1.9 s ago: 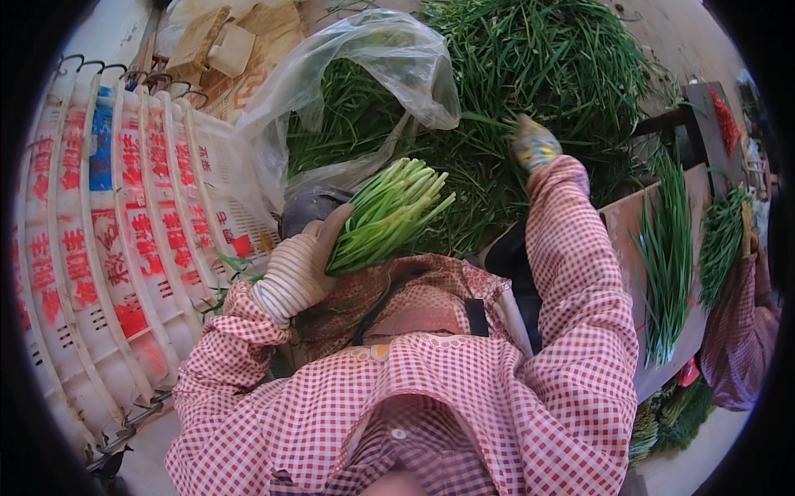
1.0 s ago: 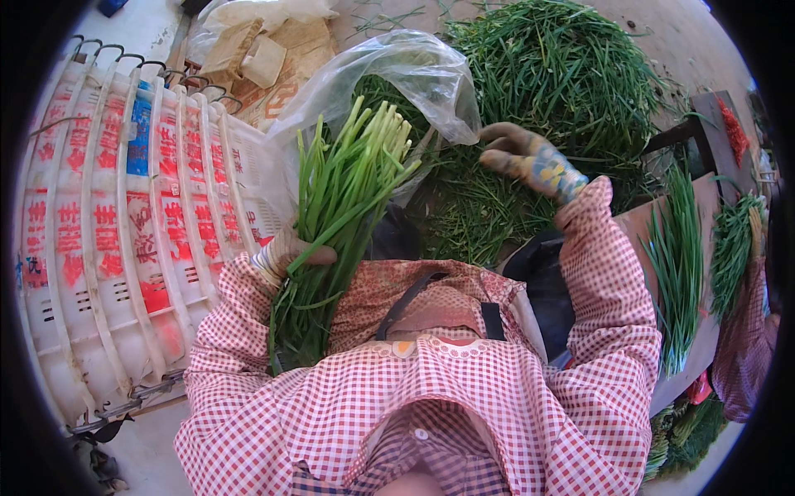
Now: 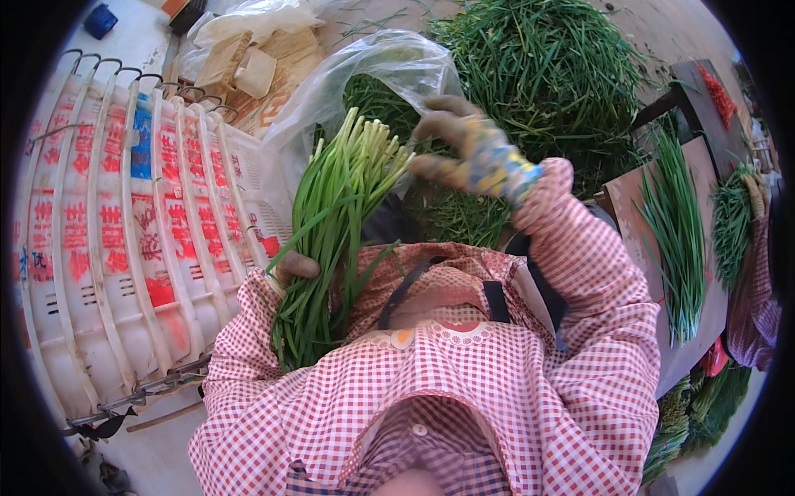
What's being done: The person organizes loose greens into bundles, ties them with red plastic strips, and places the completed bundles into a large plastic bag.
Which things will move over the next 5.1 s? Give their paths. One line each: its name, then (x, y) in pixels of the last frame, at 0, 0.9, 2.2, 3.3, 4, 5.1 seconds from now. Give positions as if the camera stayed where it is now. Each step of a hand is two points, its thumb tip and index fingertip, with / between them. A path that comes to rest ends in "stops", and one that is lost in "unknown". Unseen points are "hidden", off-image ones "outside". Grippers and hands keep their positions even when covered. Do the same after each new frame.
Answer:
bunch of green chives: (330, 223) (323, 221) (401, 247) (398, 252) (586, 104) (552, 154)
left hand: (317, 270)/(343, 233) (301, 274)/(336, 236) (417, 181)/(422, 177) (433, 232)/(450, 197) (347, 114)/(354, 80) (551, 207)/(578, 186)
right hand: (421, 163)/(429, 129) (495, 133)/(504, 111) (453, 145)/(443, 136) (428, 174)/(432, 141) (625, 51)/(631, 34) (587, 242)/(591, 207)

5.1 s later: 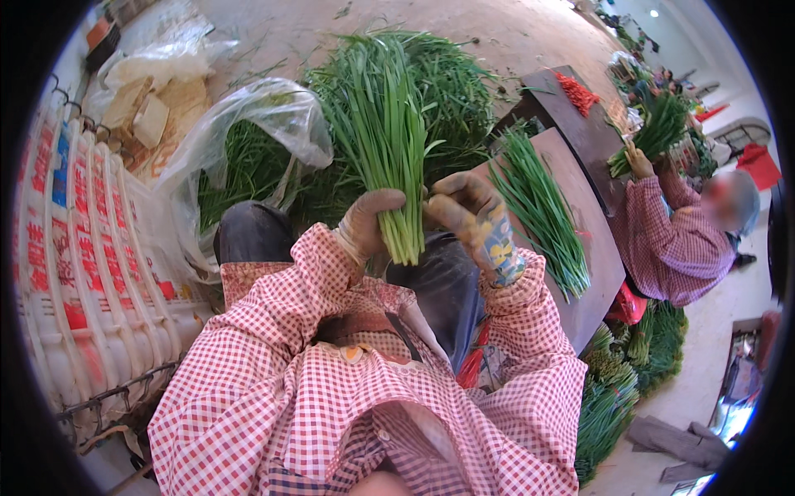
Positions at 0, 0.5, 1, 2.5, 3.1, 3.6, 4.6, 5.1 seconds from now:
bunch of green chives: (391, 155) (599, 157) (463, 80) (541, 209) (557, 211) (554, 212) (535, 188) (534, 185)
left hand: (395, 195)/(420, 178) (527, 221)/(539, 192) (481, 163)/(490, 148) (466, 76)/(462, 47) (535, 254)/(583, 247) (511, 248)/(547, 233) (532, 272)/(566, 245) (503, 245)/(527, 213)
right hand: (430, 212)/(431, 188) (538, 182)/(572, 151) (441, 129)/(471, 119) (567, 266)/(572, 244) (564, 286)/(568, 260) (543, 296)/(569, 251) (535, 284)/(573, 248) (538, 275)/(576, 239)

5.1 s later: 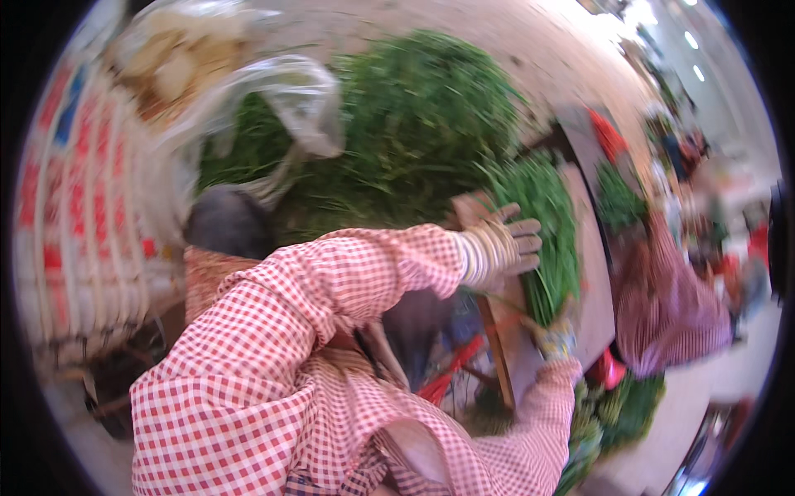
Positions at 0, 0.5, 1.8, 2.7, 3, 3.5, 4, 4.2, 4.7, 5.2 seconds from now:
bunch of green chives: (544, 229) (336, 116) stops
bunch of green chives: hidden hidden (232, 175) (225, 158) (222, 187) (220, 202) (200, 167) (204, 165) (200, 155) (220, 136)
left hand: (496, 285)/(530, 258) (236, 192)/(237, 183) (168, 206)/(168, 212) (176, 214)/(181, 215) (209, 208)/(199, 208) (211, 219)/(194, 209) (192, 176)/(185, 176) (189, 177)/(185, 174) (204, 169)/(183, 153) (229, 155)/(207, 134)
right hand: (525, 322)/(574, 293) (293, 168)/(294, 157) (237, 190)/(229, 184) (235, 156)/(228, 151) (242, 175)/(226, 164) (210, 179)/(188, 167) (213, 172)/(192, 152) (214, 169)/(194, 152) (208, 167)/(185, 139) (222, 152)/(212, 122)

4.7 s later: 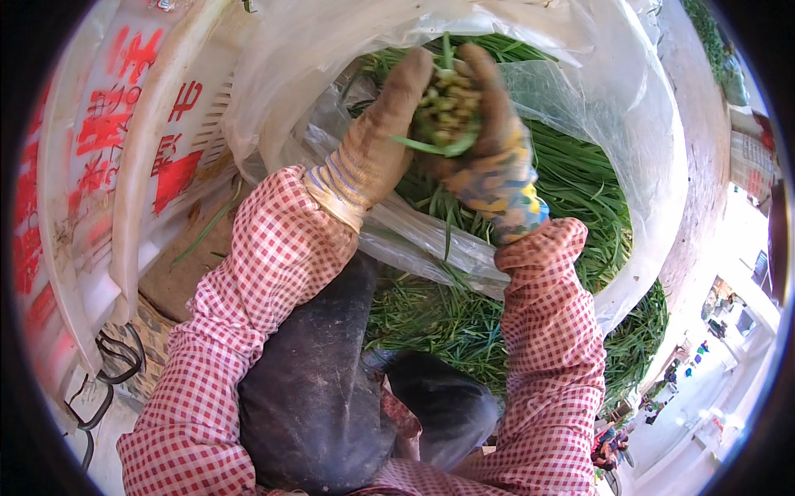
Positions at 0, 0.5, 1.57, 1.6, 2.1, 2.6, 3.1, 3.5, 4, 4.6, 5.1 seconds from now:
bunch of green chives: (447, 109) (516, 155) (525, 219) (524, 219) (494, 172) (565, 219) (586, 248) (601, 423) (579, 493) outside outside
left hand: (416, 123)/(428, 53) (476, 182)/(506, 105) (524, 231)/(533, 198) (520, 219)/(525, 185) (489, 160)/(482, 122) (360, 100)/(338, 102) (421, 173)/(425, 114) (407, 194)/(429, 138) outside outside outside
right hand: (429, 147)/(473, 51) (482, 182)/(542, 118) (542, 239)/(570, 214) (541, 235)/(572, 214) (460, 187)/(522, 164) (658, 236)/(687, 229) (677, 278)/(697, 251) outside/(645, 489) outside outside (501, 425)/(515, 412)

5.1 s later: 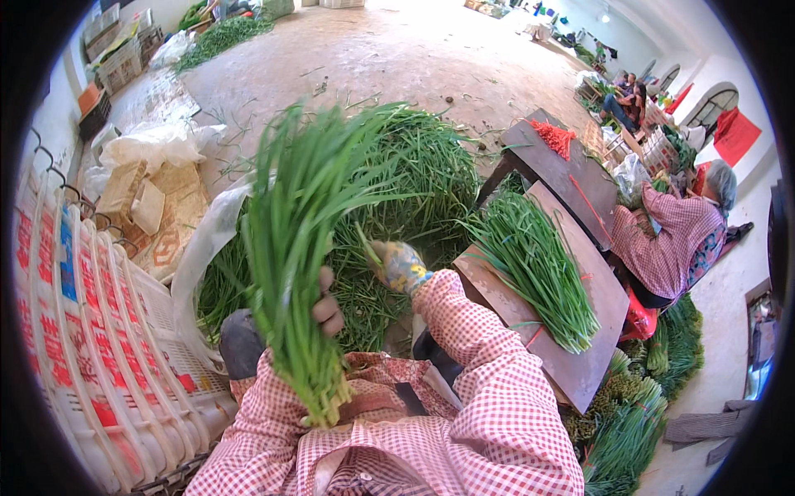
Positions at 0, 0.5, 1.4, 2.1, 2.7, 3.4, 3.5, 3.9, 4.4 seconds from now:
bunch of green chives: (298, 260) (356, 204) (442, 156) (410, 137) (403, 160) (400, 176) (410, 161) (450, 181) (321, 269)
left hand: (265, 288)/(315, 254) (345, 285)/(360, 238) (456, 234)/(451, 196) (355, 259)/(360, 253) (407, 263)/(413, 258) (382, 268)/(389, 265) (364, 298)/(362, 285) (335, 225)/(386, 231) (326, 273)/(343, 254)
right hand: (378, 268)/(376, 257) (380, 262)/(357, 206) (434, 176)/(435, 156) (460, 53)/(463, 33) (466, 82)/(468, 64) (458, 110)/(457, 92) (464, 103)/(461, 86) (412, 201)/(406, 179) (351, 341)/(329, 325)

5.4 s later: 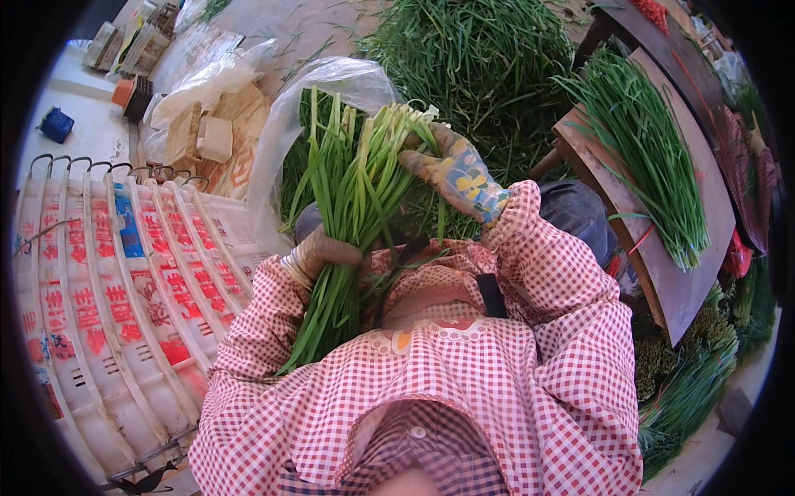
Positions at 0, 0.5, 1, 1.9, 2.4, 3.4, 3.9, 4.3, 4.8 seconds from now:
bunch of green chives: (350, 217) (352, 228) (365, 237) (366, 245) (381, 236) (372, 240) (337, 228) (385, 213) (402, 224)
left hand: (353, 262)/(373, 233) (362, 277)/(377, 239) (366, 274)/(394, 250) (370, 282)/(390, 256) (382, 273)/(402, 249) (360, 280)/(386, 255) (335, 282)/(358, 249) (369, 273)/(344, 218) (400, 272)/(382, 180)
right hand: (400, 153)/(398, 138) (405, 164)/(399, 165) (467, 128)/(459, 111) (431, 148)/(440, 134) (400, 183)/(393, 176) (427, 140)/(423, 135) (462, 136)/(468, 115) (443, 131)/(387, 131) (422, 130)/(409, 142)

